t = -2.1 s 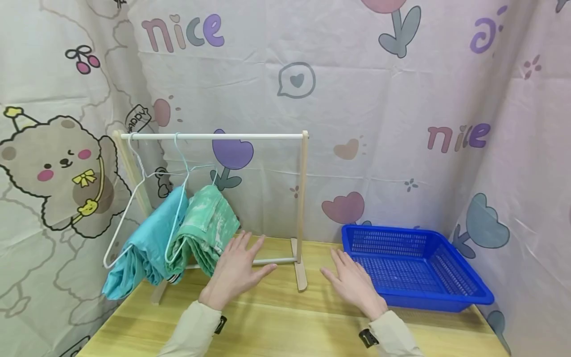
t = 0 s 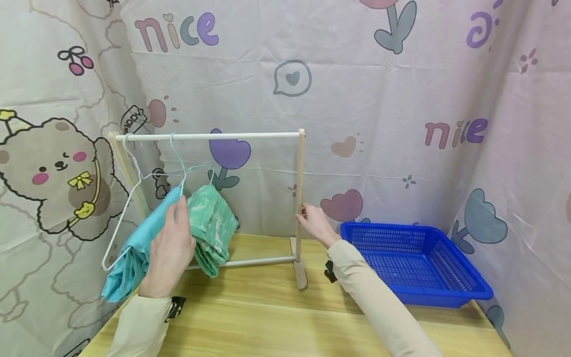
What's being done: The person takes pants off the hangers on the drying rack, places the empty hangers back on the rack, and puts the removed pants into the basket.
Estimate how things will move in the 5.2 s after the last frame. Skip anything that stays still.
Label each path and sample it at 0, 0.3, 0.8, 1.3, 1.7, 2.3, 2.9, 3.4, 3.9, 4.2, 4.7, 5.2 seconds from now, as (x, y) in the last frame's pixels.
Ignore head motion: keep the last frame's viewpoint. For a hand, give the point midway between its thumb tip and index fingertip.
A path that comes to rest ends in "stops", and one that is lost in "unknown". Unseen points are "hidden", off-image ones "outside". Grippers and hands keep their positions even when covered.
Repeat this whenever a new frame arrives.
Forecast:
green tie-dye pants: (211, 224) (210, 224) (209, 224) (210, 223) (210, 224) (215, 224) (218, 212) (229, 213) (239, 229) (247, 238) (254, 240) (256, 237)
light blue wire hanger: (186, 174) (186, 173) (187, 173) (188, 173) (189, 172) (196, 172) (198, 160) (206, 158) (221, 171) (230, 180) (240, 182) (241, 180)
left hand: (173, 214) (164, 205) (173, 204) (176, 203) (179, 204) (183, 200) (185, 194) (190, 196) (200, 211) (211, 220) (222, 222) (225, 220)
right hand: (291, 212) (291, 205) (291, 202) (292, 204) (292, 204) (292, 204) (291, 202) (292, 203) (291, 202) (291, 209) (288, 233) (266, 248)

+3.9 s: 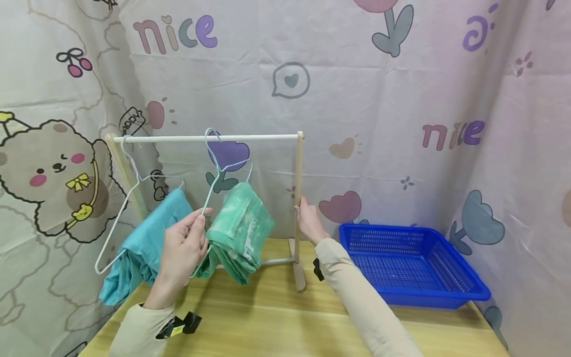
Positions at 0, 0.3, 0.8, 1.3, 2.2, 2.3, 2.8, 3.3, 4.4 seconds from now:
green tie-dye pants: (238, 230) (246, 240) (254, 242) (255, 239) (258, 233) (257, 231) (265, 224) (268, 219) (273, 221)
light blue wire hanger: (220, 173) (229, 181) (239, 183) (241, 181) (228, 191) (231, 192) (241, 200) (235, 211) (238, 231)
left hand: (199, 213) (210, 221) (221, 223) (224, 222) (217, 231) (219, 233) (230, 239) (227, 238) (235, 232)
right hand: (290, 203) (290, 210) (287, 235) (265, 250) (268, 222) (268, 218) (272, 211) (276, 203) (278, 204)

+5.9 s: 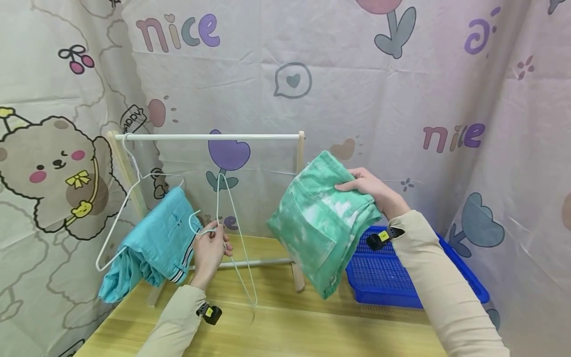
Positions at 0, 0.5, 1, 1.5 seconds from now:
green tie-dye pants: (321, 220) (345, 224) (359, 208) (374, 208)
right hand: (326, 186) (351, 175) (371, 172) (386, 175)

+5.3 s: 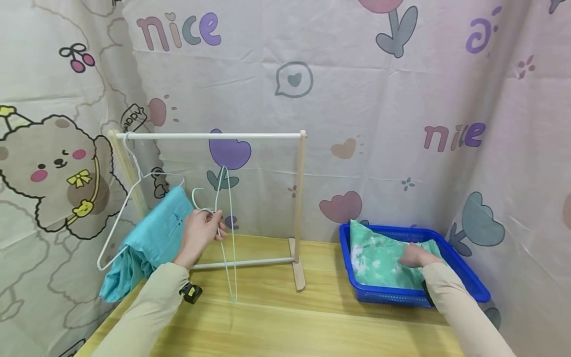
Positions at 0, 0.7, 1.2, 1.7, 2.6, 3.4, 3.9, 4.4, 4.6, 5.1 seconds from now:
light blue wire hanger: (218, 213) (218, 207) (216, 203) (217, 204) (220, 197) (218, 179) (207, 160) (201, 160) (200, 161) (204, 167)
left hand: (214, 218) (214, 213) (211, 209) (214, 209) (217, 207) (215, 186) (204, 167) (196, 162) (196, 165) (199, 174)

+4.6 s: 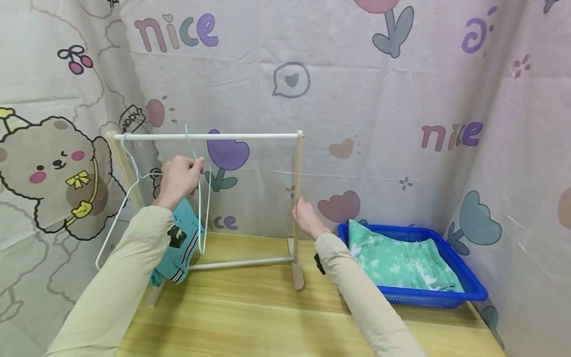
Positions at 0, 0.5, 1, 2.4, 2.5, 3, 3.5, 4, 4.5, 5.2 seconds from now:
turquoise pants with striped waistband: (183, 246) (183, 246) (183, 246) (183, 246) (183, 246) (183, 246) (183, 246) (183, 246) (167, 232) (177, 215)
white wire hanger: (138, 179) (138, 179) (138, 179) (138, 179) (138, 179) (138, 179) (138, 179) (138, 179) (143, 178) (151, 167)
left hand: (194, 165) (197, 175) (196, 177) (188, 188) (186, 191) (166, 205) (144, 210) (116, 215) (131, 201) (138, 189)

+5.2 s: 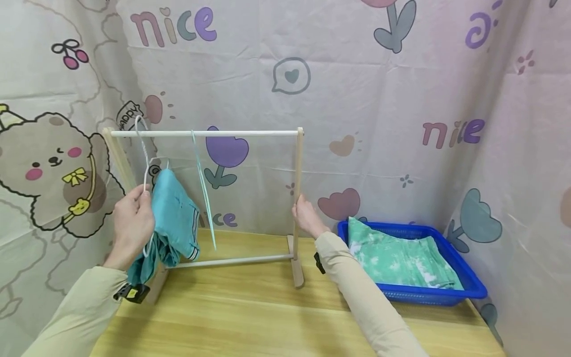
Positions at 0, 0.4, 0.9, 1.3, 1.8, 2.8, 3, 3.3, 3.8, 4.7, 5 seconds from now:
turquoise pants with striped waistband: (171, 220) (176, 219) (186, 239) (195, 251) (207, 249) (214, 249) (215, 247) (216, 246) (225, 236) (235, 242) (236, 245)
white wire hanger: (148, 165) (151, 165) (169, 183) (180, 191) (189, 189) (192, 185) (194, 183) (189, 184) (191, 190) (196, 216) (199, 221)
left hand: (136, 188) (141, 191) (157, 208) (172, 213) (181, 211) (191, 208) (191, 207) (188, 207) (187, 215) (190, 234) (196, 232)
right hand: (289, 205) (289, 205) (290, 203) (289, 207) (277, 244) (212, 280) (209, 280) (222, 269) (242, 249) (248, 227) (249, 222)

